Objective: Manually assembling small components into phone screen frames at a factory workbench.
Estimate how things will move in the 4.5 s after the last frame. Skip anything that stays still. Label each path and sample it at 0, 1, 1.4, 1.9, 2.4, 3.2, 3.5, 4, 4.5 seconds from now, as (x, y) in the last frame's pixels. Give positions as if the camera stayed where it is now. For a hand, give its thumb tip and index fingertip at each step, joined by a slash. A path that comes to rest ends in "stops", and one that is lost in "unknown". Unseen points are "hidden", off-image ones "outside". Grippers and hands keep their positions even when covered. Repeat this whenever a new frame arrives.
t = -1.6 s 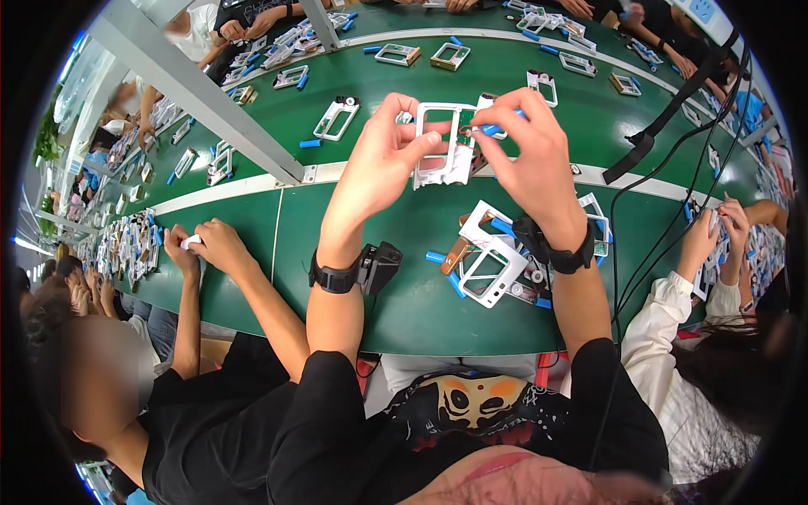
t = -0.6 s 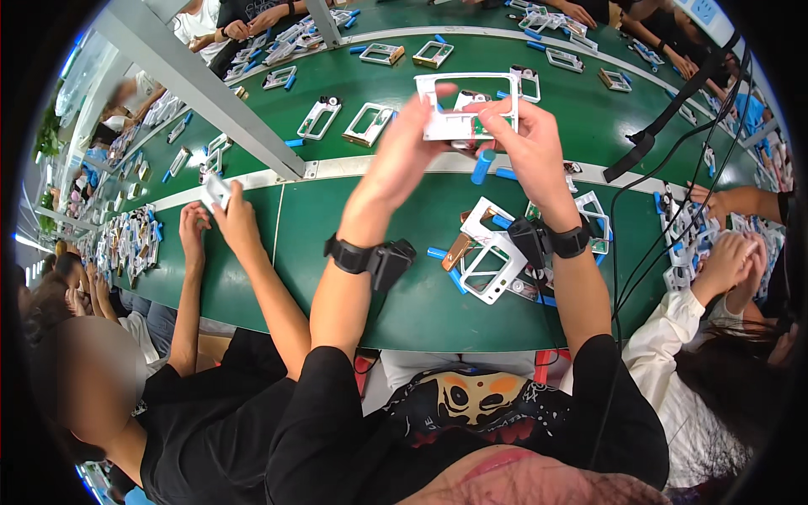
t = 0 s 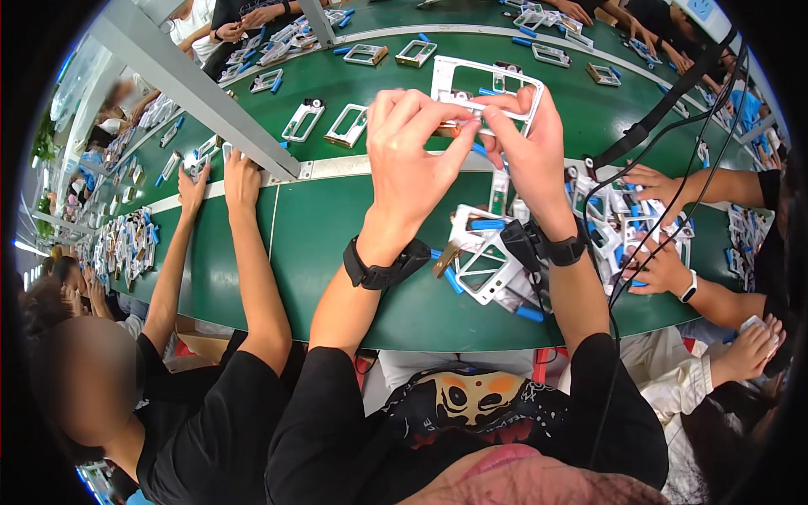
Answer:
white plastic frame with circuit board and blue battery: (486, 97) (525, 115) (530, 120) (532, 119) (534, 122) (531, 121) (520, 125) (518, 126) (509, 125)
left hand: (466, 124)/(460, 99) (483, 117)/(474, 115) (488, 126)/(471, 111) (476, 116)/(456, 90) (471, 111)/(463, 95) (474, 120)/(470, 103) (468, 118)/(462, 103) (466, 114)/(459, 103) (482, 121)/(470, 92)
right hand: (488, 107)/(516, 107) (511, 127)/(543, 70) (517, 132)/(549, 74) (510, 133)/(544, 81) (516, 133)/(550, 86) (516, 133)/(547, 89) (507, 139)/(536, 98) (500, 143)/(526, 98) (489, 136)/(514, 93)

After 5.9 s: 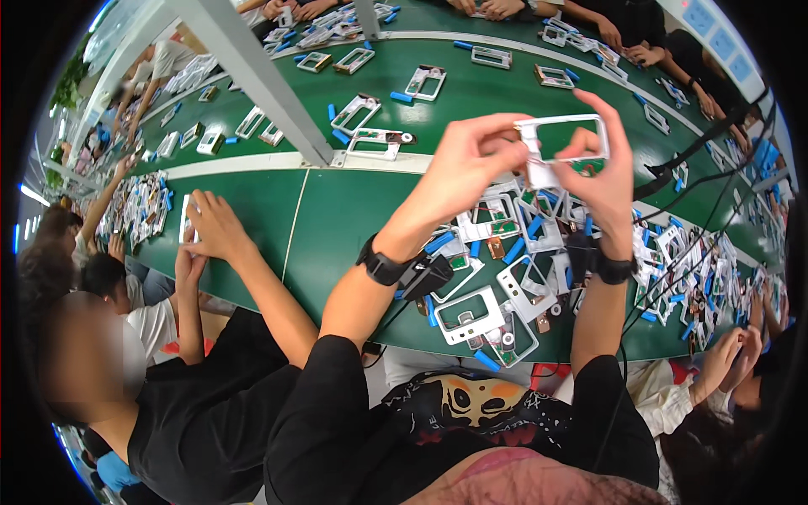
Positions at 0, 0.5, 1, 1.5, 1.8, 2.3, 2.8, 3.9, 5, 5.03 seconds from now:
white plastic frame with circuit board and blue battery: (562, 148) (496, 106) (479, 104) (455, 102) stops
white plastic frame with circuit board and blue battery: hidden (456, 192) (456, 192) (451, 190) (449, 192) (444, 183) (440, 175) (464, 120) (530, 139) (530, 140)
left hand: (526, 146)/(531, 117) (482, 114)/(483, 112) (463, 116)/(449, 100) (445, 182)/(439, 164) (435, 179)/(431, 160) (427, 174)/(424, 151) (430, 169)/(429, 149) (440, 102)/(441, 74) (487, 142)/(485, 136) (488, 143)/(483, 136)
right hand: (557, 161)/(578, 95) (621, 113)/(623, 94) (616, 119)/(611, 100) (583, 124)/(581, 106) (570, 126)/(568, 108) (551, 128)/(551, 112) (543, 131)/(543, 114) (463, 169)/(468, 136) (521, 152)/(552, 102) (521, 151)/(554, 101)

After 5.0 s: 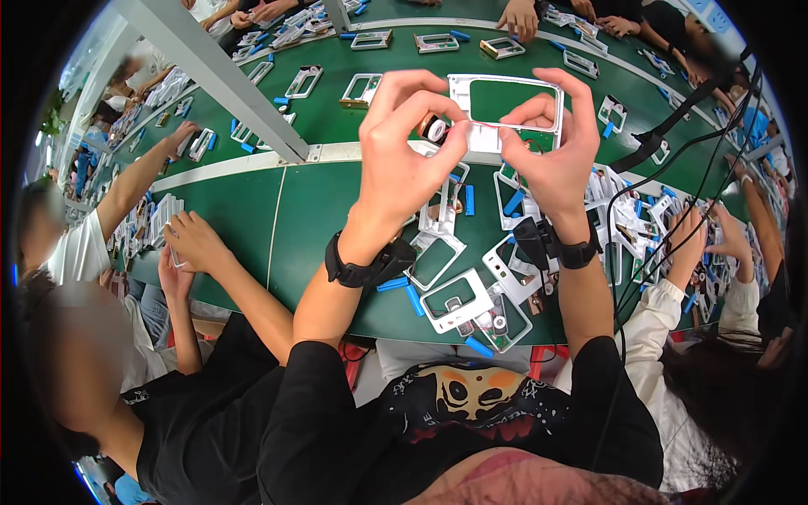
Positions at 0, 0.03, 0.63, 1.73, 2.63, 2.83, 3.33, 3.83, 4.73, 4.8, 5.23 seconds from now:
white plastic frame with circuit board and blue battery: (506, 117) (506, 118) (500, 117) (507, 118) (512, 118) (506, 116) (507, 117) (502, 117) (390, 109) (385, 106) (381, 101)
left hand: (463, 126)/(459, 120) (464, 127)/(458, 120) (459, 125)/(435, 84) (453, 113)/(435, 77) (457, 108)/(431, 64) (448, 113)/(436, 71) (451, 113)/(441, 71) (445, 115)/(445, 72) (373, 116)/(368, 106) (368, 115)/(361, 105) (371, 121)/(352, 106)
right hand: (501, 133)/(529, 76) (501, 132)/(531, 75) (492, 134)/(518, 77) (494, 129)/(532, 83) (490, 132)/(534, 83) (483, 132)/(528, 83) (483, 130)/(525, 87) (481, 130)/(526, 90) (572, 112)/(592, 78) (588, 112)/(606, 83) (568, 111)/(574, 83)

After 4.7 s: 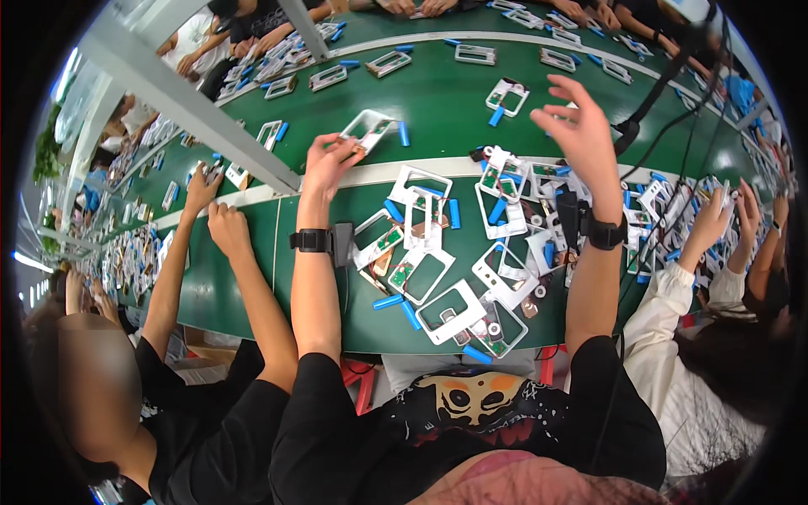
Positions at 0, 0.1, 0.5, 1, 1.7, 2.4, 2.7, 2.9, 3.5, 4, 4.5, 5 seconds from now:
white plastic frame with circuit board and blue battery: (366, 133) (363, 130) (357, 126) (300, 145) stops
white plastic frame with circuit board and blue battery: (423, 217) (423, 217) (423, 217) (406, 203) (439, 109) (453, 122) (454, 124) (455, 132) (459, 132) (462, 132) (466, 131) (475, 119)
left hand: (353, 140)/(348, 131) (349, 140)/(342, 131) (353, 145)/(333, 133) (413, 174)/(413, 173) (437, 140)/(435, 119) (428, 150)/(417, 147) (420, 153)/(411, 151) (425, 152)/(412, 152) (431, 153)/(401, 128) (410, 137)/(390, 113) (416, 151)/(391, 113) (426, 153)/(402, 108)
right hand: (538, 110)/(555, 74) (554, 108)/(570, 76) (532, 110)/(536, 81) (480, 145)/(476, 113) (453, 125)/(460, 123) (459, 135)/(491, 128) (460, 139)/(477, 104) (455, 147)/(476, 81) (457, 149)/(481, 90) (459, 148)/(487, 96) (464, 144)/(490, 95) (470, 138)/(495, 90)

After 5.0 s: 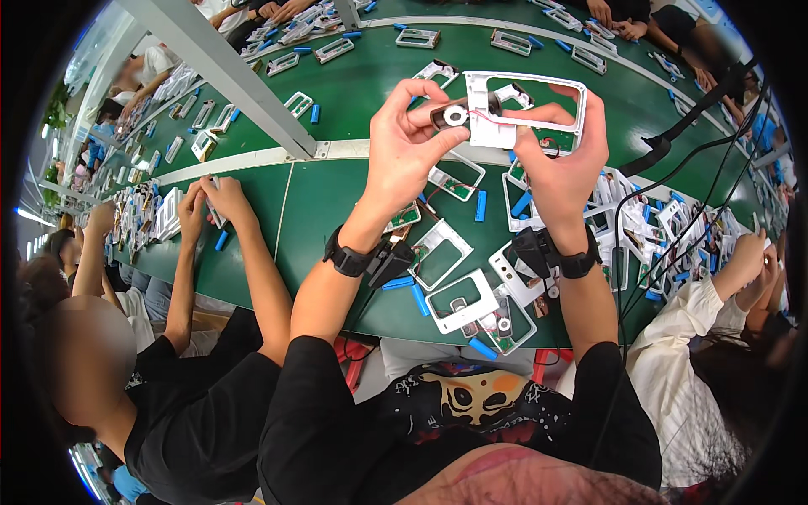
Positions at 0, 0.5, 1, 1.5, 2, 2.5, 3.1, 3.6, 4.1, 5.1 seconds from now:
white plastic frame with circuit board and blue battery: (524, 111) (510, 116) (498, 121) (495, 122) (495, 123) (506, 123) (511, 127) (507, 127) (496, 123) (467, 103)
left hand: (465, 137)/(446, 87) (455, 126)/(448, 94) (447, 116)/(440, 102) (447, 109)/(446, 109) (453, 118)/(443, 105) (470, 132)/(449, 98) (475, 138)/(453, 105) (472, 139)/(451, 104) (445, 118)/(450, 102) (451, 104)/(433, 84)
right hand: (515, 129)/(548, 87) (502, 132)/(532, 91) (499, 138)/(531, 92) (491, 137)/(527, 90) (479, 136)/(521, 90) (482, 134)/(530, 94) (488, 138)/(537, 94) (485, 142)/(529, 98) (487, 132)/(509, 95) (594, 81)/(586, 69)

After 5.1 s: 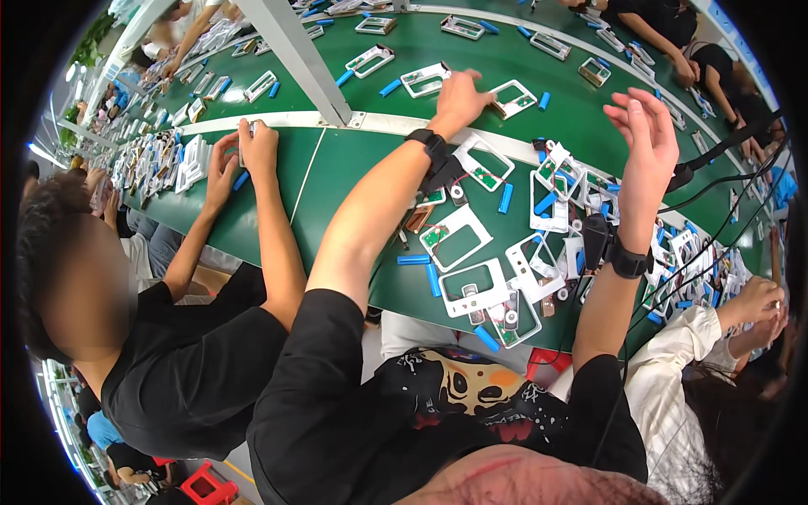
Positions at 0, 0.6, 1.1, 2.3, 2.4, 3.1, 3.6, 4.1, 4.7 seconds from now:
white plastic frame with circuit board and blue battery: (511, 100) (478, 81) stops
white plastic frame with circuit board and blue battery: (484, 160) (482, 164) (531, 93) (601, 100) (604, 103) (607, 105) (594, 101) (592, 96) (573, 94)
left hand: (491, 101)/(477, 80) (468, 165)/(471, 143) (514, 115)/(517, 102) (501, 127)/(505, 121) (503, 128)/(506, 114) (502, 113)/(497, 72) (488, 110)/(481, 83) (500, 119)/(505, 86) (495, 111)/(495, 88)
right hand: (633, 99)/(627, 88) (550, 116)/(554, 103) (524, 126)/(549, 88) (540, 140)/(575, 89) (539, 143)/(573, 91) (537, 142)/(569, 94) (538, 139)/(573, 92) (547, 135)/(580, 88) (533, 139)/(563, 94)

